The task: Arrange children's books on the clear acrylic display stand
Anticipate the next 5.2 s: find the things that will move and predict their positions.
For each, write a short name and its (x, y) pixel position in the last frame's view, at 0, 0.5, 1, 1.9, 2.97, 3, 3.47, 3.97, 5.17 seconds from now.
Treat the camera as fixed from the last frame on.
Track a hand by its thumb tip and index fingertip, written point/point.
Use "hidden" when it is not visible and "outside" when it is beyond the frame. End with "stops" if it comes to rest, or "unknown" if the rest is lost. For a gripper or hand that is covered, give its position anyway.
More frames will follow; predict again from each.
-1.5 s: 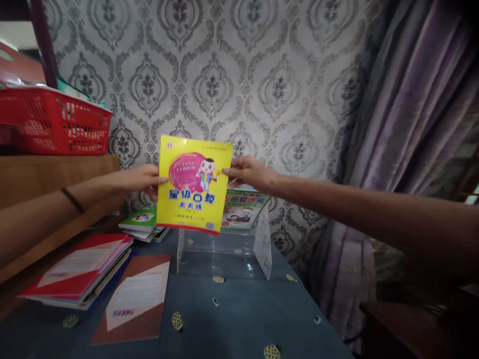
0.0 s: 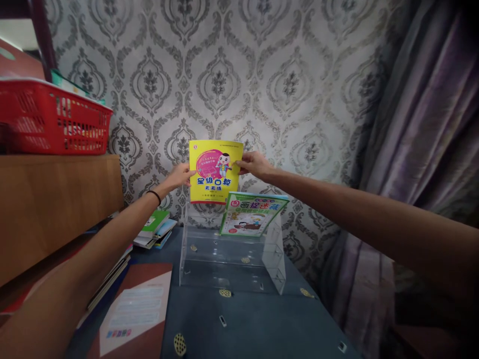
yellow math workbook: (214, 173) (212, 181) (213, 184) (213, 184) (213, 184) (212, 185) (212, 184) (215, 179) (215, 179)
green-bordered picture puzzle book: (250, 215) (250, 215) (250, 215) (250, 215) (250, 215) (250, 215) (250, 215) (250, 215) (230, 204)
right hand: (230, 165)/(232, 163) (228, 171)/(228, 172) (229, 176)/(229, 176) (228, 187)/(231, 185) (229, 188)/(228, 186) (228, 188)/(228, 186) (230, 184)/(235, 187) (263, 189)/(260, 194) (246, 203)/(244, 203)

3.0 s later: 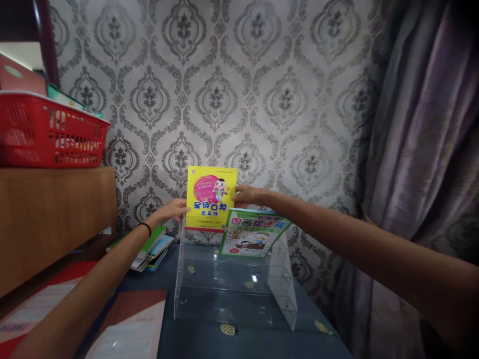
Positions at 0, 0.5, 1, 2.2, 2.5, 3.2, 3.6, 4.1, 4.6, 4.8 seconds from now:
green-bordered picture puzzle book: (252, 235) (252, 235) (252, 233) (230, 221) (213, 222) (209, 223) stops
left hand: (193, 213)/(195, 211) (192, 203)/(188, 205) (197, 211)/(196, 215) (209, 210)/(212, 207) (195, 210)/(198, 206) (189, 211)/(191, 210) (187, 211)/(184, 211) stops
right hand: (228, 202)/(227, 200) (229, 199)/(235, 201) (266, 205)/(262, 209) (247, 220)/(245, 219) (227, 218)/(227, 218) (222, 217)/(223, 219) (227, 222)/(226, 221) (229, 227)/(228, 218) (229, 230)/(231, 215) (229, 231)/(232, 215)

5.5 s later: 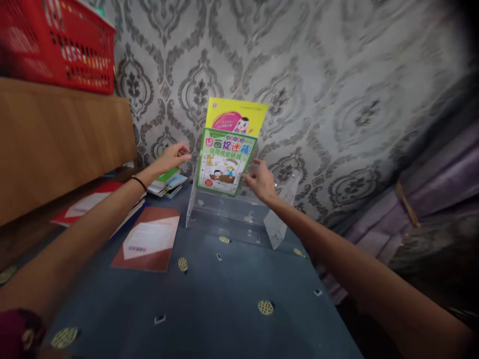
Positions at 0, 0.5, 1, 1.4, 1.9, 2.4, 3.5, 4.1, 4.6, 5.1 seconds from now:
brown-bordered picture puzzle book: (150, 237) (152, 242) (153, 254) (174, 297) (177, 287) (174, 293) (169, 317) (170, 324) (175, 305) (176, 288)
left hand: (189, 160)/(188, 157) (158, 227)/(159, 219) (158, 241)/(157, 228) (164, 292)/(169, 268) (169, 255)/(176, 243) (171, 255)/(178, 243) (164, 254)/(173, 248) (165, 255)/(171, 248) (164, 253)/(172, 247) (165, 252)/(174, 245)
right hand: (243, 176)/(252, 162) (235, 193)/(238, 183) (166, 267)/(165, 247) (173, 267)/(172, 251) (180, 263)/(185, 244) (189, 278)/(195, 257) (190, 286)/(189, 271) (187, 290)/(184, 272) (186, 262)/(187, 246) (196, 257)/(193, 243)

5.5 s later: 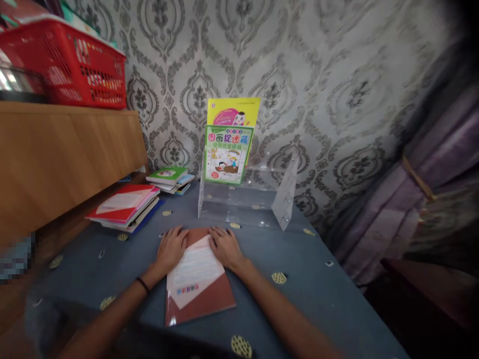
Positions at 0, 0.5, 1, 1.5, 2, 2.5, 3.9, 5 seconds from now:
brown-bordered picture puzzle book: (197, 271) (194, 272) (198, 266) (197, 272) (218, 266) (215, 269) (220, 248) (219, 279)
left hand: (184, 238)/(189, 232) (184, 237)/(189, 233) (184, 238)/(190, 232) (185, 241)/(189, 234) (187, 262)/(191, 255) (180, 260)/(191, 247) (205, 264)/(211, 268) (191, 255)/(193, 243)
right hand: (212, 239)/(208, 230) (202, 278)/(196, 258) (168, 344)/(149, 322) (216, 341)/(199, 289) (204, 272)/(195, 255) (217, 264)/(219, 242) (259, 231)/(238, 242) (206, 258)/(195, 248)

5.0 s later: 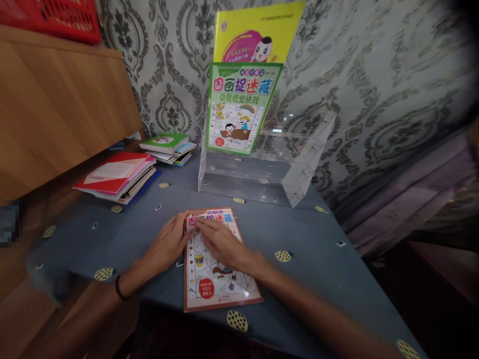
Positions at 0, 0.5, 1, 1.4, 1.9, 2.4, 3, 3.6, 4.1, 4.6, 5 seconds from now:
brown-bordered picture puzzle book: (218, 256) (217, 258) (218, 256) (219, 250) (218, 248) (223, 247) (223, 249) (194, 250) (197, 247) (204, 239) (217, 219)
left hand: (187, 231)/(190, 218) (190, 236)/(191, 218) (192, 236)/(196, 219) (192, 232)/(191, 229) (194, 227)/(196, 222) (206, 221)/(206, 217) (207, 222)/(209, 215) (176, 237)/(176, 223) (181, 227)/(178, 223) (186, 206)/(190, 207) (199, 187)/(205, 193)
right hand: (204, 235)/(192, 224) (203, 227)/(200, 213) (221, 224)/(218, 209) (204, 211)/(196, 203) (223, 235)/(226, 217) (219, 275)/(214, 249) (252, 277)/(252, 243) (225, 286)/(220, 267) (208, 252)/(210, 228) (227, 234)/(216, 223) (243, 215)/(231, 216)

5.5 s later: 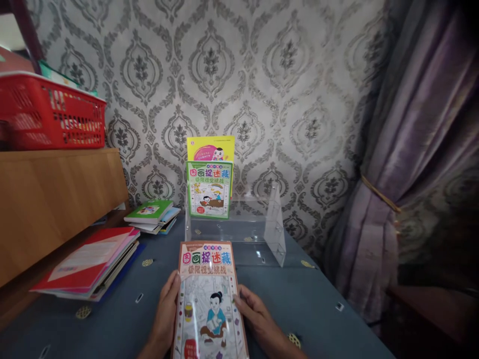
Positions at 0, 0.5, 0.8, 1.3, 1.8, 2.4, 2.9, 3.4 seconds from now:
brown-bordered picture puzzle book: (210, 304) (203, 302) (205, 296) (215, 222) (213, 166) (212, 185) (211, 192) (211, 191)
left hand: (178, 277)/(178, 271) (183, 270)/(181, 267) (186, 264)/(185, 262) (190, 204)/(190, 211) (188, 162)/(192, 166) (189, 177)/(190, 181) (190, 184)/(188, 186) (191, 184)/(189, 188)
right hand: (234, 295)/(225, 297) (231, 296)/(222, 296) (231, 286)/(224, 290) (234, 215)/(239, 219) (232, 175)/(235, 179) (229, 190)/(230, 195) (229, 195)/(230, 195) (230, 195)/(231, 198)

